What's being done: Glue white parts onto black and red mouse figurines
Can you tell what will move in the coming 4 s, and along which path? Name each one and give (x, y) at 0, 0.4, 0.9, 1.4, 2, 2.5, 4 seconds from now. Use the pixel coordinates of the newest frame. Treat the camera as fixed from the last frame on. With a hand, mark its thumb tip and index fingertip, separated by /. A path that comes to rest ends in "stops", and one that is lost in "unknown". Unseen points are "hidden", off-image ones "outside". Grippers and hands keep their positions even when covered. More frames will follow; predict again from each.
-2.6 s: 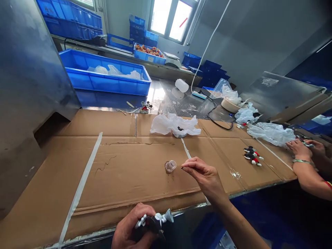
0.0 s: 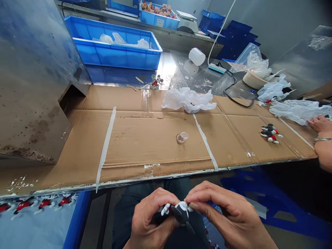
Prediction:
black and red mouse figurine: (179, 213) (179, 213) (179, 214) (180, 219) (185, 226) (178, 217) (180, 219)
left hand: (182, 216)/(183, 207) (183, 216)/(183, 209) (183, 217)/(183, 210) (184, 221)/(185, 212) (185, 227)/(190, 221) (186, 225)/(180, 216) (187, 225)/(181, 214)
right hand: (191, 199)/(185, 207) (190, 198)/(185, 208) (191, 201)/(186, 210) (190, 211)/(183, 208) (194, 212)/(190, 219) (193, 198)/(184, 209) (188, 204)/(184, 214)

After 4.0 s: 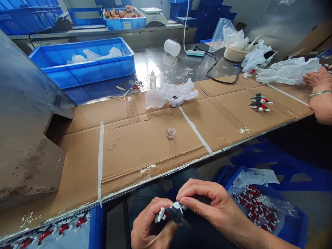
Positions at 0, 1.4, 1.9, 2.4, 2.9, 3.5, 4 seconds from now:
black and red mouse figurine: (174, 213) (146, 248) (162, 239) outside outside outside (113, 244)
left hand: (182, 216)/(175, 208) outside/(154, 240) outside/(163, 245) unknown

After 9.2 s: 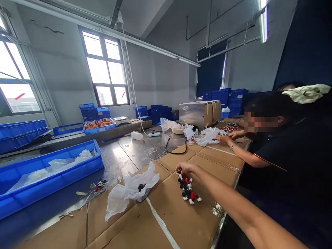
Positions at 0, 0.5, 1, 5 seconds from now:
black and red mouse figurine: (181, 174) (191, 161) hidden hidden
right hand: (173, 167)/(174, 167) (191, 157)/(191, 157) unknown

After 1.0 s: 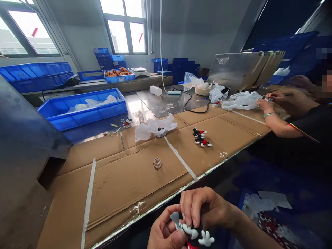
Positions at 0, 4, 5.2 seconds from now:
black and red mouse figurine: (191, 237) (184, 241) (180, 246)
left hand: (187, 230)/(185, 209) (190, 222)/(193, 232) (186, 235)/(185, 229)
right hand: (202, 228)/(194, 223) (195, 218)/(195, 219) (183, 218)/(189, 231)

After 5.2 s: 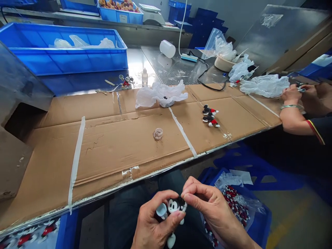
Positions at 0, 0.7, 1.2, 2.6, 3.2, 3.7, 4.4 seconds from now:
black and red mouse figurine: (173, 214) (171, 220) (167, 219) (169, 210) (144, 188) (137, 183) (129, 169)
tiny black plastic piece: hidden (176, 195) hidden (173, 197) (179, 181) (180, 177) (158, 131)
left hand: (182, 208)/(178, 200) (183, 204)/(180, 205) (178, 206)/(178, 210) (176, 202)/(178, 206) (149, 190)/(140, 176) (142, 183)/(129, 173) (131, 172)/(120, 163)
right hand: (182, 192)/(185, 203) (180, 194)/(178, 197) (175, 200)/(175, 203) (174, 193)/(174, 203) (182, 180)/(183, 188) (185, 174)/(182, 178) (158, 126)/(159, 131)

